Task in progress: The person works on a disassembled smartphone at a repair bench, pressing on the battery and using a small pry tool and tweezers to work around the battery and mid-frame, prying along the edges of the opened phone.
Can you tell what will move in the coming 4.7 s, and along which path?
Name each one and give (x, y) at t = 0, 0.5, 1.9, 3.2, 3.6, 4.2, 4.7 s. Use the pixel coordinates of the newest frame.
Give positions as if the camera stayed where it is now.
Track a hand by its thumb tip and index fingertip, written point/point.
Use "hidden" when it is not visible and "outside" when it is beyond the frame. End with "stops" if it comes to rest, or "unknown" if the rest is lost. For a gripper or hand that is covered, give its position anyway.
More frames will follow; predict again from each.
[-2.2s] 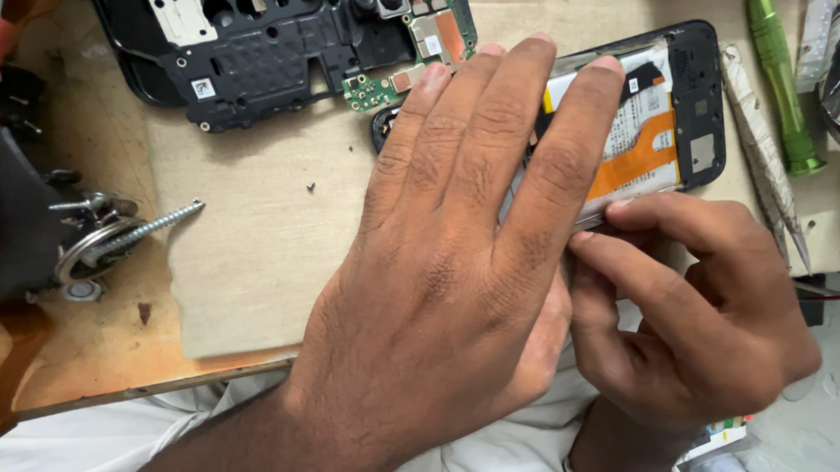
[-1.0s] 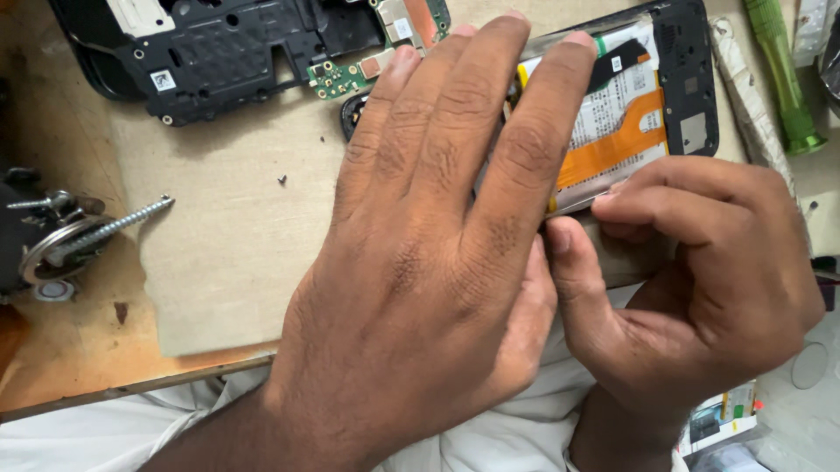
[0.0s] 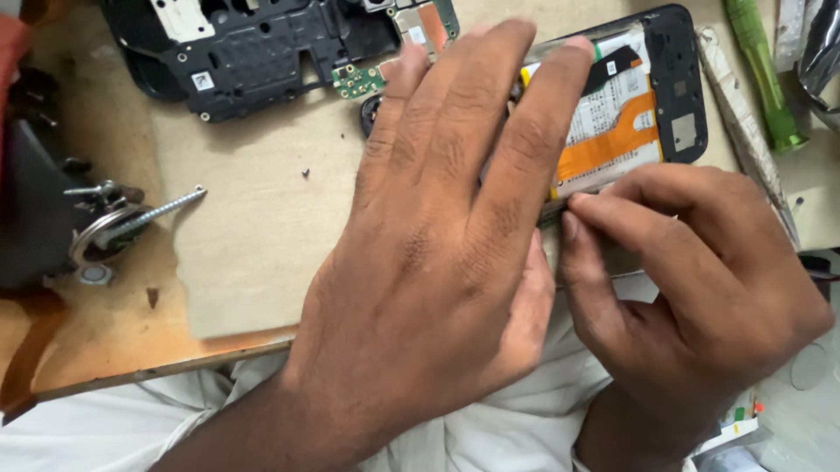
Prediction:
left hand: (537, 244)/(565, 43) (481, 243)/(497, 47) (577, 274)/(573, 249) (592, 174)/(566, 179) (593, 210)/(573, 201) (597, 196)/(580, 183) (628, 200)/(615, 179)
right hand: (586, 217)/(598, 204) (576, 216)/(583, 210) (639, 236)/(669, 222) (592, 208)/(615, 182) (587, 213)/(611, 197) (621, 217)/(649, 190) (606, 239)/(619, 202)

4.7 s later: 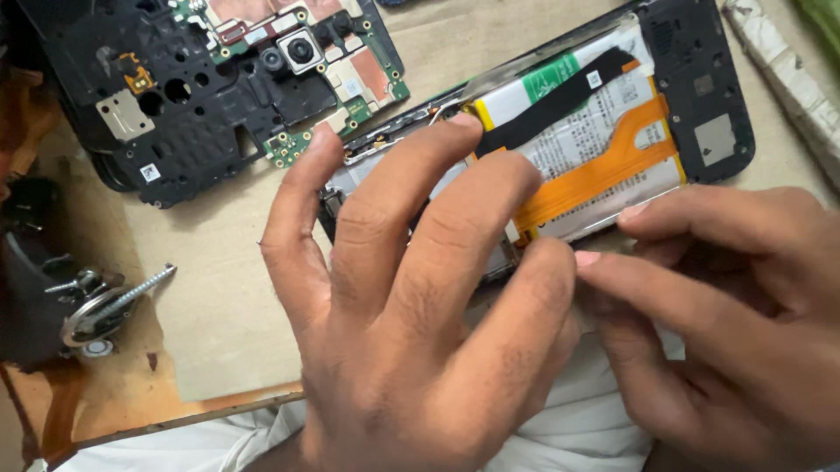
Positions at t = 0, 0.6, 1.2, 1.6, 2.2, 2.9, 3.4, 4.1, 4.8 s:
metal tweezers with a worn white grip: (793, 89) (793, 89) (674, 88) (814, 256) outside outside (707, 438) (689, 426) (646, 418)
left hand: (572, 275)/(544, 252) (527, 286)/(531, 268) (463, 282)/(443, 284) (414, 375)/(394, 390) outside outside (347, 421)/(301, 436) (408, 439)/(386, 420) (407, 415)/(385, 404)
right hand: (600, 292)/(595, 255) (627, 248)/(644, 222) (700, 100)/(728, 65) (763, 244)/(789, 222) outside outside (655, 417)/(700, 426) (666, 425)/(704, 399) (628, 410)/(672, 373)

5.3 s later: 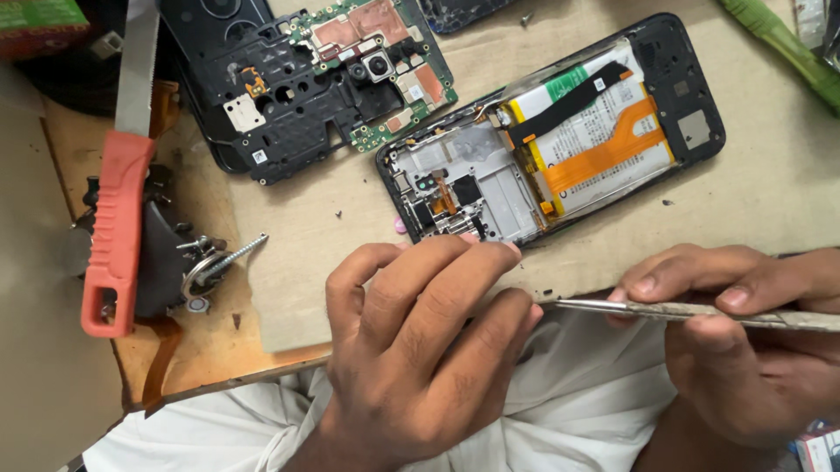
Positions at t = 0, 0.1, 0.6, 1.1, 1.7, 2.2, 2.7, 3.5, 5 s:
metal tweezers with a worn white grip: (719, 316) (715, 315) (718, 309) (731, 286) (754, 163) (737, 146) (741, 151) (758, 146) (756, 142)
left hand: (531, 308)/(519, 295) (532, 307)/(519, 292) (536, 306)/(518, 288) (514, 287)/(510, 242) (507, 263)/(486, 123) (509, 264)/(483, 128) (509, 261)/(483, 133) (509, 263)/(478, 141) (508, 258)/(478, 142)
right hand: (703, 312)/(734, 291) (696, 314)/(730, 290) (706, 309)/(736, 289) (755, 300)/(752, 287) (737, 132)/(720, 147) (691, 163)/(747, 182) (680, 167)/(746, 176) (694, 162)/(761, 178) (697, 174)/(745, 198)

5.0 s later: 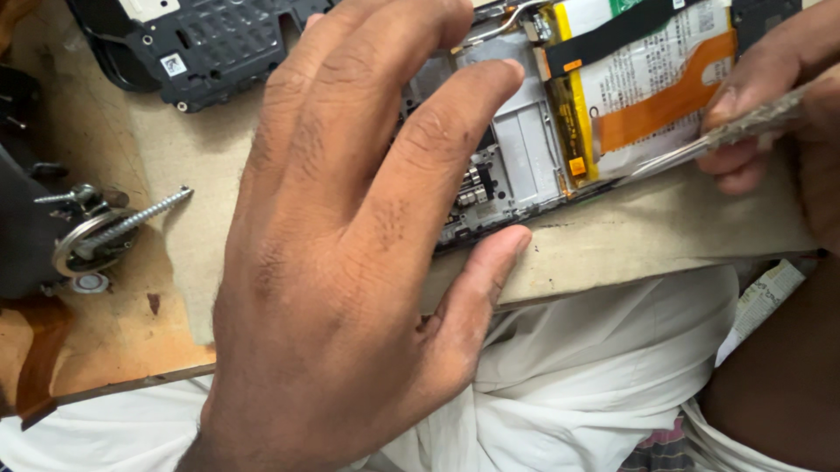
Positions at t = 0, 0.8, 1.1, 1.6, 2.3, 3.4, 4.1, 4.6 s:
metal tweezers with a worn white grip: (774, 115) (765, 109) (763, 108) (793, 99) outside outside outside (815, 299)
left hand: (518, 244)/(501, 79) (510, 248)/(502, 78) (510, 248)/(502, 78) (504, 252)/(496, 85) (579, 258)/(687, 20) (577, 225)/outside (558, 254)/(719, 9) (567, 241)/outside
right hand: (705, 148)/(749, 177) (705, 148)/(729, 185) (710, 138)/(720, 178) (794, 99)/(740, 140) outside outside outside (795, 292)/(798, 276)

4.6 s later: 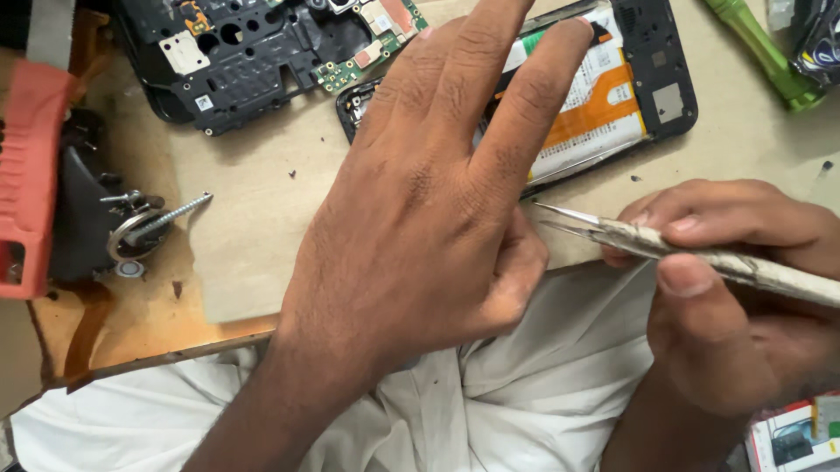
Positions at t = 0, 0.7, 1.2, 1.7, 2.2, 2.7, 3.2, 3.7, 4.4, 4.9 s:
metal tweezers with a worn white grip: (709, 260) (701, 238) (696, 236) (715, 245) (671, 221) (699, 245) (700, 258) (653, 302) (608, 310) (606, 312)
left hand: (503, 220)/(568, 18) (511, 215)/(562, 9) (511, 213)/outside (503, 221)/(536, 46) (511, 190)/(537, 31) (514, 201)/(552, 8) (498, 217)/(531, 31) (498, 227)/(543, 41) (496, 229)/(547, 39) (492, 225)/(540, 32)
right hand: (690, 253)/(699, 244) (672, 237)/(683, 233) (661, 235)/(675, 232) (666, 237)/(679, 237) (631, 210)/(635, 196) (655, 241)/(660, 217) (623, 247)/(664, 222) (595, 271)/(647, 262) (562, 277)/(615, 281) (559, 276)/(606, 285)

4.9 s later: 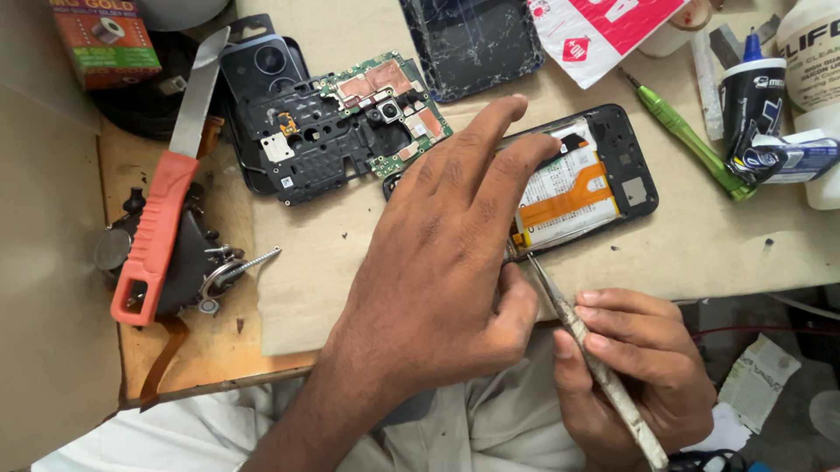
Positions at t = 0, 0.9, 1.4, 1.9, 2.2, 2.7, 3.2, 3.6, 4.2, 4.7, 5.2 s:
metal tweezers with a worn white grip: (600, 363) (608, 365) (602, 364) (602, 363) (646, 366) (642, 366) (641, 367) (641, 370) (637, 364) stops
left hand: (499, 281)/(536, 138) (503, 286)/(534, 142) (503, 287)/(534, 141) (506, 284)/(539, 141) (532, 279)/(545, 145) (528, 274)/(553, 143) (537, 276)/(549, 143) (534, 278)/(553, 143) (517, 281)/(545, 143) (524, 276)/(552, 150) (523, 276)/(555, 143)
right hand: (557, 329)/(599, 338) (568, 330)/(612, 343) (562, 327)/(607, 341) (562, 329)/(608, 340) (610, 346)/(649, 349) (604, 344)/(645, 345) stops

